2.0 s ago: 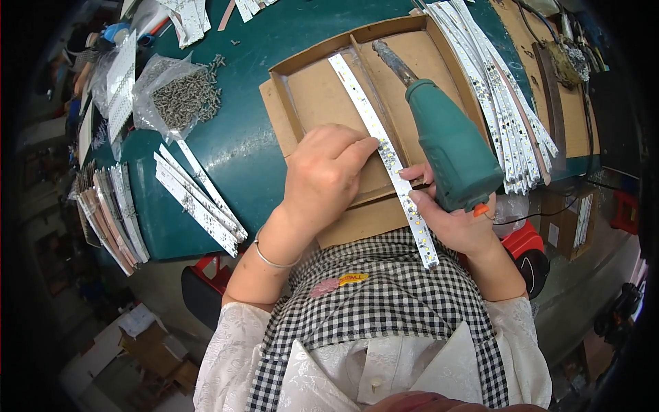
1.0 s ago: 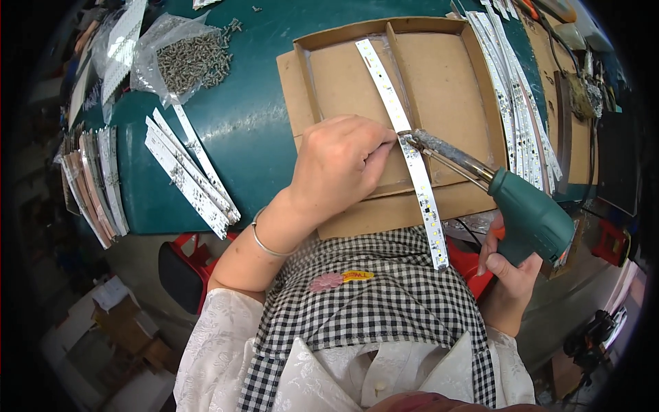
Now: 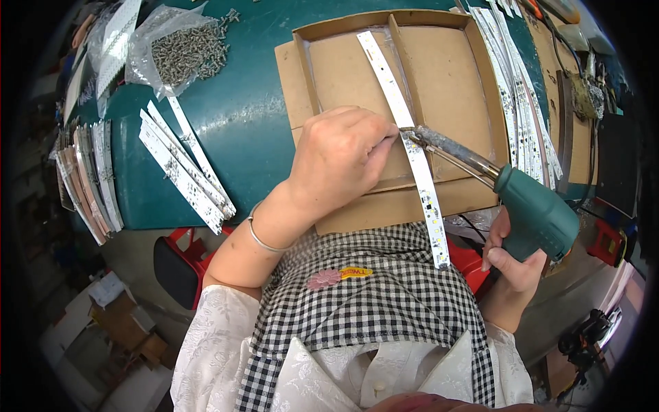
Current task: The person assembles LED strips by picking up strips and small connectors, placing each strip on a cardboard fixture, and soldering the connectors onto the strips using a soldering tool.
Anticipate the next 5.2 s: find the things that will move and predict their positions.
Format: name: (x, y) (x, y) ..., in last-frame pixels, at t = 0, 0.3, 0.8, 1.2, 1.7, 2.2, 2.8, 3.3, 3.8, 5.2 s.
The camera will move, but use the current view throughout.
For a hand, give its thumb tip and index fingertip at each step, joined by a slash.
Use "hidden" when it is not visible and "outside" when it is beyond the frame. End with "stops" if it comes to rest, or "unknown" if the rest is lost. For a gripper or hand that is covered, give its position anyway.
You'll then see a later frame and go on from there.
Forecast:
green soldering gun: (525, 201) (566, 192) (597, 197) (578, 155) (569, 119) (570, 109) (581, 161) (513, 150) (529, 140) (473, 128)
white LED strip: (413, 144) (413, 144) (413, 144) (413, 142) (229, 150) (174, 168) (168, 161) hidden hidden hidden
white LED strip: hidden hidden hidden hidden hidden hidden (455, 144) (402, 141) stops
small metal spring connector: hidden hidden hidden hidden hidden hidden hidden hidden (299, 101) (388, 125)
left hand: (390, 137)/(387, 134) (387, 135)/(389, 133) (382, 141)/(390, 130) (418, 240)/(446, 224) (300, 254)/(312, 229) (211, 207)/(220, 196) (206, 197)/(211, 177) (234, 50)/(228, 44) (298, 97)/(297, 83) (370, 128)/(380, 120)
right hand: (492, 255)/(509, 199) (523, 251)/(537, 189) (543, 232)/(571, 183) (540, 170)/(562, 166) (537, 146)/(563, 137) (536, 137)/(553, 134) (513, 221)/(547, 156) (455, 191)/(485, 159) (462, 188)/(497, 142) (434, 181)/(444, 152)

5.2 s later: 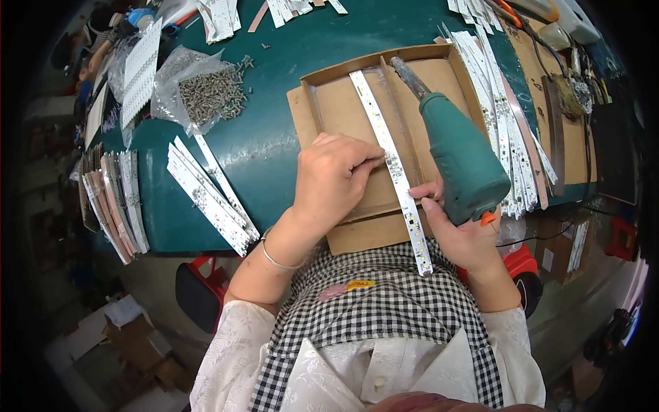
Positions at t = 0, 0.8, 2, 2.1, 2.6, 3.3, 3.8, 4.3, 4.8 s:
green soldering gun: (458, 149) (445, 145) (440, 148) (441, 149) (441, 149) (482, 164) (502, 204) (506, 201) (509, 206)
right hand: (429, 200)/(433, 174) (431, 196)/(435, 164) (425, 203)/(436, 155) (425, 204)/(435, 156) (424, 201)/(435, 155) (444, 220)/(460, 168) (477, 268)/(488, 218) stops

